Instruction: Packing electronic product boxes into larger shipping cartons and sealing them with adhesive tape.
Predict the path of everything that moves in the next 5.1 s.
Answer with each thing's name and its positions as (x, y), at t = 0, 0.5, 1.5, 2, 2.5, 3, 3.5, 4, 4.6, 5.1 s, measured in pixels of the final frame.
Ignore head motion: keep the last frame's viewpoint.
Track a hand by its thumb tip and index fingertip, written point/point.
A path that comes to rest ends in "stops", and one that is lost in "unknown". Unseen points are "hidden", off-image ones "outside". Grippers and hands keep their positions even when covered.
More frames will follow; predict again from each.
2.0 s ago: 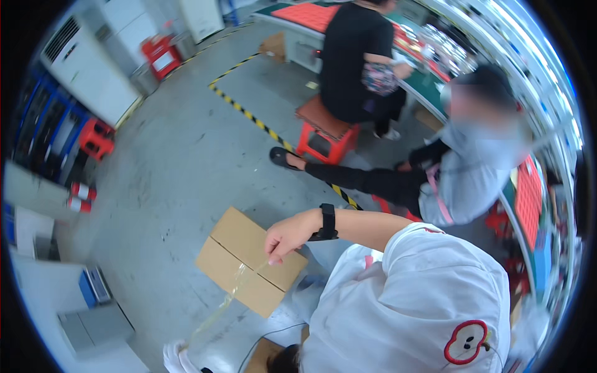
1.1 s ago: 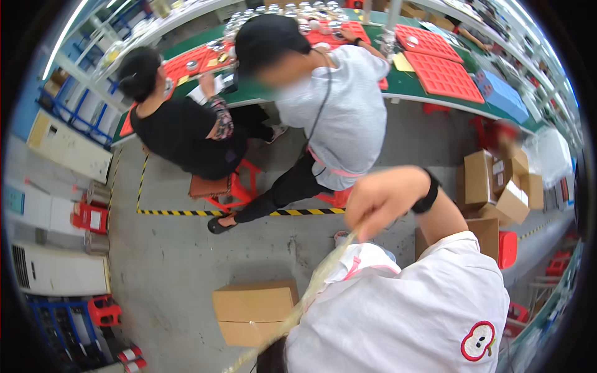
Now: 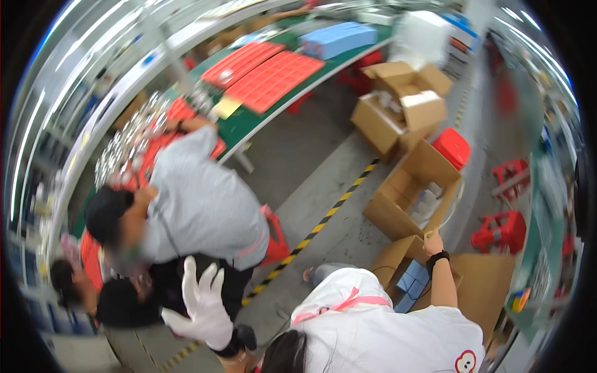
long twisted strip of clear tape: (452, 207) (253, 304) outside (257, 346) (273, 326) (263, 332) (273, 355) (287, 344) outside (293, 367)
left hand: (161, 310)/(187, 270) (234, 335)/(230, 327) outside (307, 368)/outside (308, 372)/outside (306, 353)/(304, 354) (312, 363)/(309, 360) (314, 361)/(313, 361) outside outside
right hand: (428, 238)/(427, 237) (278, 343)/(272, 341) outside (274, 353)/(276, 353) (294, 351)/(294, 349) (288, 339)/(287, 339) outside (314, 363)/(315, 358) (292, 361)/(292, 359) (274, 335)/(276, 331)

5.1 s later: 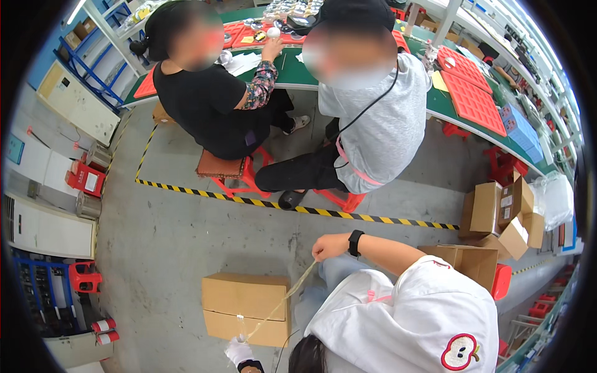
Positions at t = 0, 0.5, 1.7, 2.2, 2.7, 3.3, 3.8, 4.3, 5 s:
long twisted strip of clear tape: (283, 300) (275, 295) (244, 308) (264, 264) (264, 272) (264, 274) (262, 272) (262, 266) (262, 262)
flat strip of clear packing tape: (241, 321) (241, 321) (241, 321) (241, 321) (241, 321) (241, 321) (254, 303) (249, 298) (241, 298)
left hand: (241, 338)/(239, 340) (222, 359)/(218, 358) (234, 353)/(235, 345) (251, 279)/(236, 289) (254, 283)/(235, 292) unknown
right hand: (317, 261)/(319, 259) (325, 235)/(327, 233) (257, 335)/(260, 331) (244, 266)/(242, 266) (248, 275)/(250, 275) (246, 277)/(247, 277) (246, 277)/(248, 275) (247, 269)/(249, 266) (244, 257)/(245, 254)

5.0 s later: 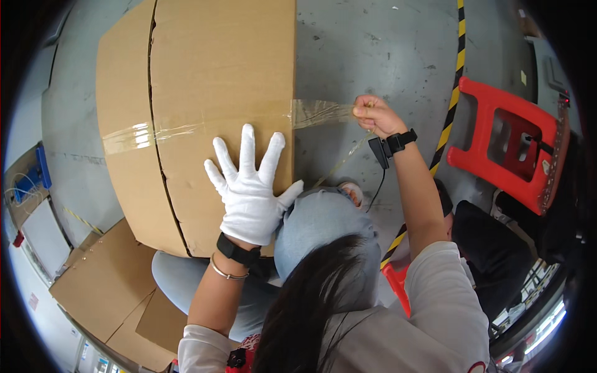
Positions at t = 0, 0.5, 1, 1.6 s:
long twisted strip of clear tape: (340, 162) (344, 168) (343, 175) (340, 182)
flat strip of clear packing tape: (224, 124) (211, 131) (198, 140) (204, 138)
left hand: (293, 185)/(279, 137) (285, 167)/(221, 139) unknown
right hand: (353, 108)/(362, 112) (359, 99)/(364, 106) (308, 131)/(322, 129) (311, 136)/(324, 142)

